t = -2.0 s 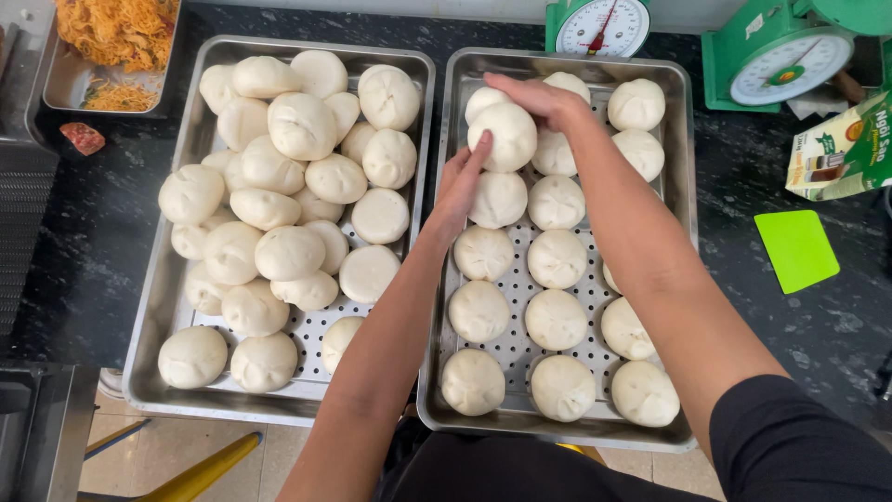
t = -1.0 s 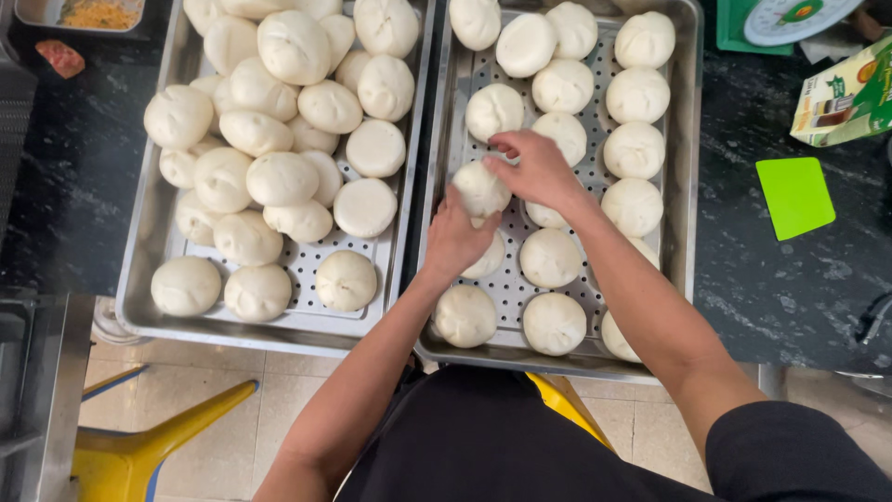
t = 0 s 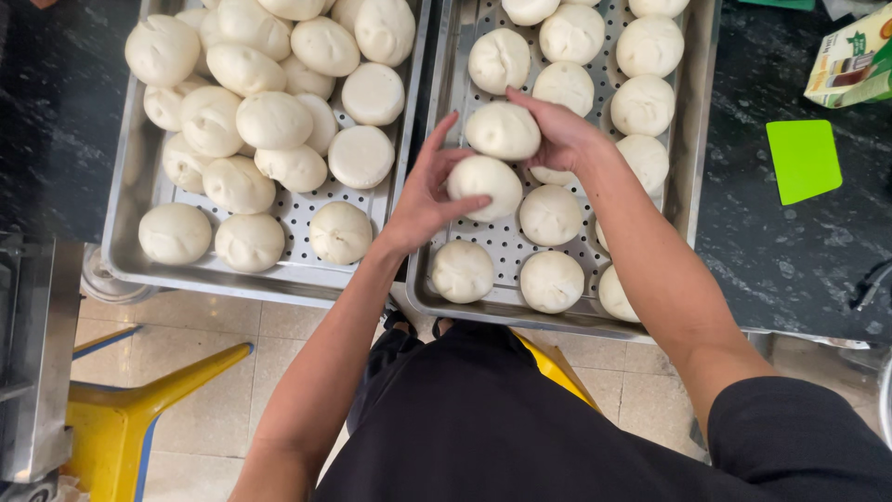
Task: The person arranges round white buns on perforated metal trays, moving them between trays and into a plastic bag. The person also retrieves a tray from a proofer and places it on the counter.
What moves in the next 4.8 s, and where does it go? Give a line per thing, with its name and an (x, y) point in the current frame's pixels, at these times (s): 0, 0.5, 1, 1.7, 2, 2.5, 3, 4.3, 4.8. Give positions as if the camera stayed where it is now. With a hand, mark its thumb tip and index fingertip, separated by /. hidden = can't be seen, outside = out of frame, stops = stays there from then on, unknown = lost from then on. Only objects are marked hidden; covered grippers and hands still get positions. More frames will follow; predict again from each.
round white bun: (502, 131) (481, 89) stops
round white bun: (484, 188) (458, 142) stops
round white bun: (461, 272) (458, 263) (470, 205) (431, 203) stops
round white bun: (571, 33) hidden hidden outside (586, 0) outside (570, 30) stops
round white bun: (552, 172) (552, 172) (552, 172) (552, 172) (552, 172) (552, 172) (552, 172) (547, 123) (493, 118)
round white bun: (551, 215) (551, 215) (551, 215) (551, 215) (551, 215) (551, 215) (551, 215) (532, 190) (523, 164)
left hand: (488, 202)/(455, 115) (477, 241)/(450, 211) (470, 231)/(468, 187) outside outside/(574, 4) outside outside (551, 185)/(514, 168) (510, 192)/(484, 192)
right hand: (509, 84)/(493, 111) (518, 100)/(516, 78) (559, 132)/(549, 119) outside outside outside outside (558, 133)/(578, 93) (533, 139)/(534, 118)

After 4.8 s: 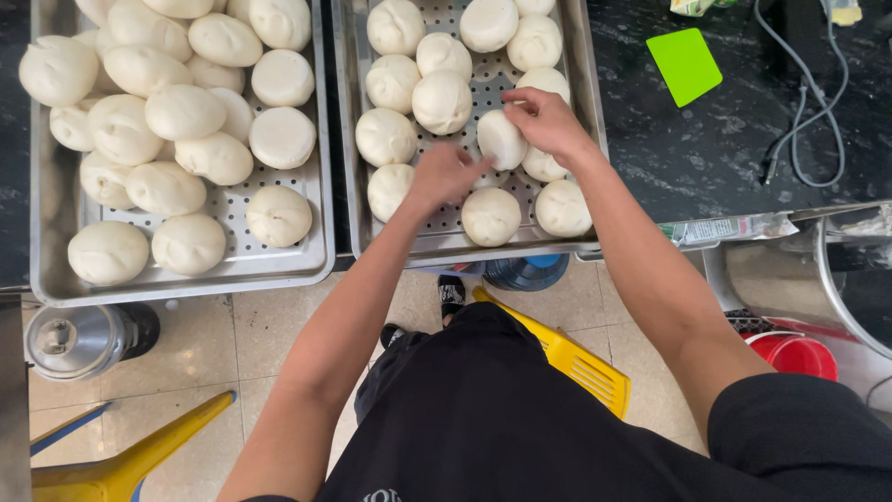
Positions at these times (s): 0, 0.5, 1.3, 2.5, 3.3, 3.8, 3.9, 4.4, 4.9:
round white bun: (489, 22) (489, 22) (489, 22) (522, 56) (509, 32) (509, 32) (509, 32) hidden hidden
round white bun: (500, 139) (519, 146) (519, 146) (519, 146) (519, 146) (519, 146) hidden hidden hidden
round white bun: (491, 216) (492, 199) (521, 200) (521, 200) (521, 200) (521, 200) (521, 200) hidden hidden
round white bun: (534, 43) (534, 43) (534, 43) (576, 59) (588, 20) (584, 23) (584, 23) hidden hidden
round white bun: (545, 86) (545, 86) (545, 86) (545, 86) (581, 73) (562, 54) (550, 78) hidden hidden
left hand: (495, 164)/(469, 172) (510, 174)/(491, 160) outside (587, 40)/(577, 51) (581, 18)/(591, 49) (552, 46)/(516, 35) (521, 38)/(514, 36) (73, 337)/(136, 310) outside
right hand: (507, 111)/(503, 94) (542, 66)/(532, 50) outside (572, 61)/(591, 24) outside (588, 33)/(576, 31) (553, 44)/(537, 40) (209, 264)/(210, 271) outside

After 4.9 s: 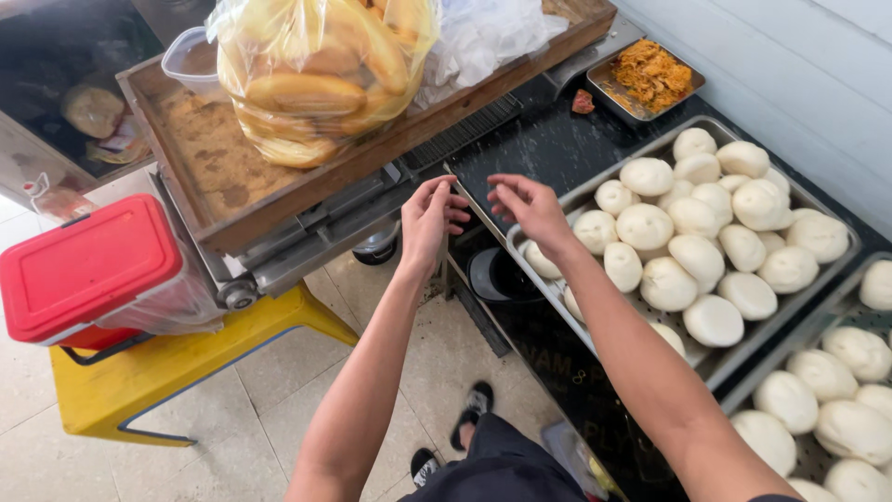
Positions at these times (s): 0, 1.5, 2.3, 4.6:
clear plastic bag: (488, 35) (594, 86) (624, 84) (439, 133)
round white bun: (647, 176) hidden (675, 177) hidden
left hand: (444, 183)/(457, 178) outside outside (427, 31)/(451, 47)
right hand: (501, 189)/(490, 181) (669, 97)/(671, 91) (677, 159)/(721, 129) (475, 165)/(484, 146)

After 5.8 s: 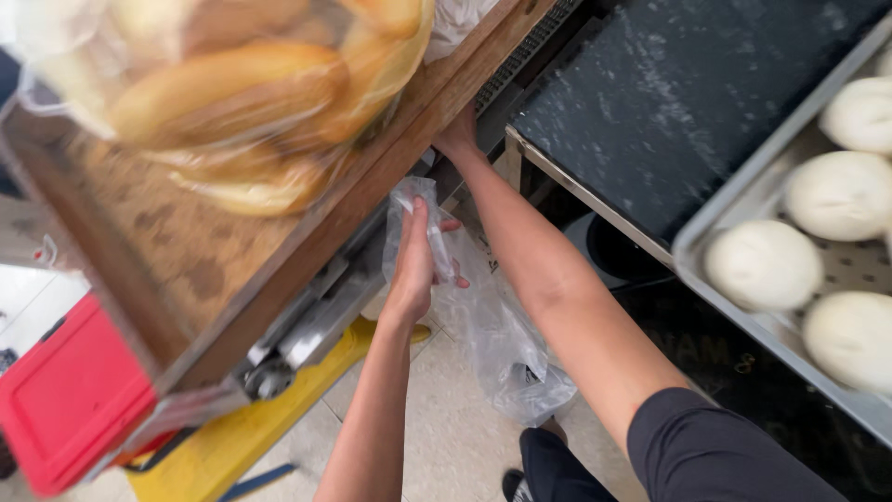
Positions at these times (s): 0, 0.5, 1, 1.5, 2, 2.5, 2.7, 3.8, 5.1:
clear plastic bag: (488, 321) (462, 242) (466, 281) (577, 273) outside outside outside outside outside
round white bun: hidden hidden (460, 130) (803, 87) outside outside outside outside hidden
left hand: (416, 203)/(412, 192) (403, 180)/(437, 193) (417, 238)/(407, 220) outside outside unknown
right hand: (423, 106)/(430, 81) (415, 81)/(431, 50) (444, 140)/(477, 113) outside/(760, 71) outside outside outside outside outside

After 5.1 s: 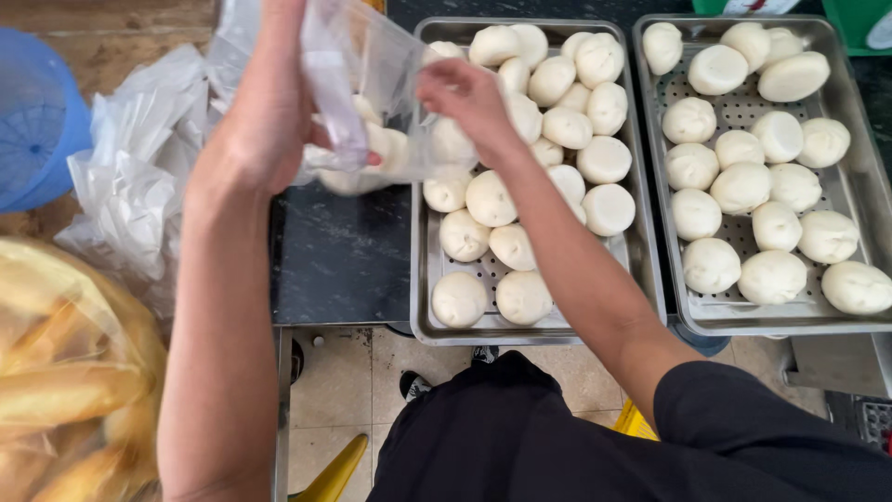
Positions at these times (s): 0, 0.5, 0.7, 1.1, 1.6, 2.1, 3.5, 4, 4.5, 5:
clear plastic bag: (365, 105) (375, 106) (366, 98) (328, 109) (326, 124) (335, 147) (344, 151) (375, 169) (352, 166) (336, 185)
round white bun: (552, 79) (520, 66) (494, 3) (476, 4) (311, 82) hidden hidden hidden hidden hidden
round white bun: (545, 230) (545, 230) (545, 230) (545, 230) (545, 230) (545, 230) (545, 230) (564, 238) (551, 168) hidden
round white bun: hidden hidden hidden hidden hidden hidden (564, 124) (565, 205) (594, 148) hidden
left hand: outside outside outside outside outside (252, 31)/(301, 24) (271, 41)/outside (308, 72)/(347, 40) (275, 82)/(292, 47) (281, 89)/(285, 46)
right hand: (435, 76)/(435, 74) (501, 97)/(528, 42) (474, 43)/outside (456, 51)/outside (326, 123)/(312, 41) (476, 174)/(483, 114) (537, 131)/(565, 100) (549, 239)/(572, 187) (542, 187)/(603, 127) (443, 160)/(447, 130)

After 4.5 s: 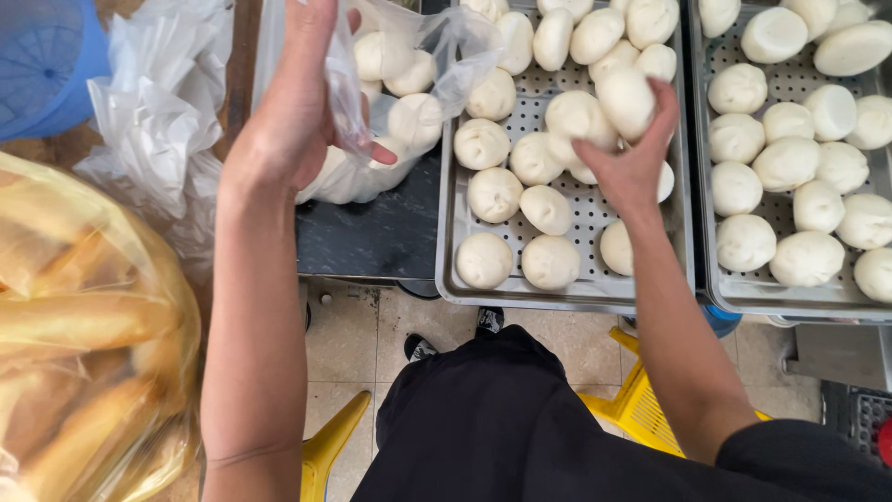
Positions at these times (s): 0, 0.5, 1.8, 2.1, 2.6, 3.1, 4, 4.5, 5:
clear plastic bag: (383, 105) (367, 124) (351, 141) (345, 135) (350, 123) (349, 117) (336, 112) (346, 89) (330, 92)
round white bun: (546, 209) (546, 209) (503, 98) hidden hidden hidden hidden hidden hidden
round white bun: (495, 194) (495, 194) (456, 106) hidden hidden hidden hidden hidden hidden
round white bun: (481, 144) (481, 144) (481, 144) (481, 144) (463, 150) (515, 140) hidden hidden hidden
round white bun: (489, 95) (489, 95) (489, 95) (489, 95) (489, 95) (489, 95) (461, 95) (488, 18) (472, 33)
left hand: outside (319, 6)/outside (281, 46)/(291, 8) (253, 10)/(311, 1) (231, 10)/outside (238, 9)/outside outside outside outside
right hand: (568, 142)/(638, 77) (466, 112)/(471, 80) (457, 134)/(515, 75) (430, 84)/(441, 53) (457, 178)/(470, 119) (507, 173)/(521, 107) (448, 116)/(469, 72) (468, 50)/outside (469, 69)/outside

